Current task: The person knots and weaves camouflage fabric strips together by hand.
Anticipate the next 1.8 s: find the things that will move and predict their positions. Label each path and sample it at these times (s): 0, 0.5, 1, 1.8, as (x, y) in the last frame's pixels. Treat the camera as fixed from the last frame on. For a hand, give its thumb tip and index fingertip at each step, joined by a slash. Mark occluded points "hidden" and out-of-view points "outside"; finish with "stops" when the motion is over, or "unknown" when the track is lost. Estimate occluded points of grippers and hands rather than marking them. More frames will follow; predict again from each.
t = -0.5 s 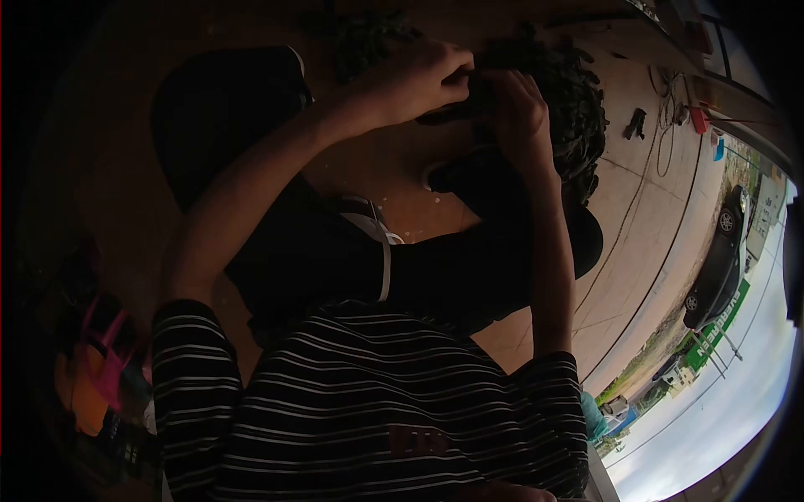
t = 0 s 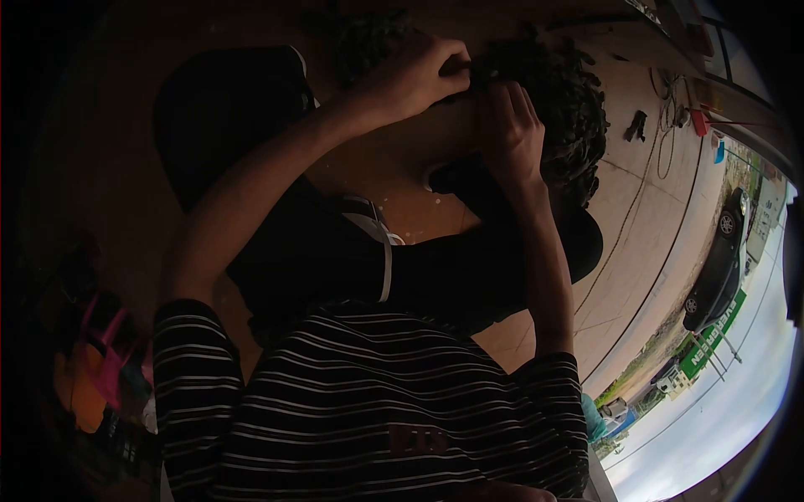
dark camouflage fabric strip: (479, 78) (451, 112) (464, 99) (456, 140)
left hand: (469, 78)/(464, 66) (470, 75)/(457, 69) (464, 71)/(473, 59) (469, 68)/(444, 88)
right hand: (486, 100)/(486, 93) (485, 99)/(476, 106) (483, 99)/(470, 109) (494, 106)/(486, 101)

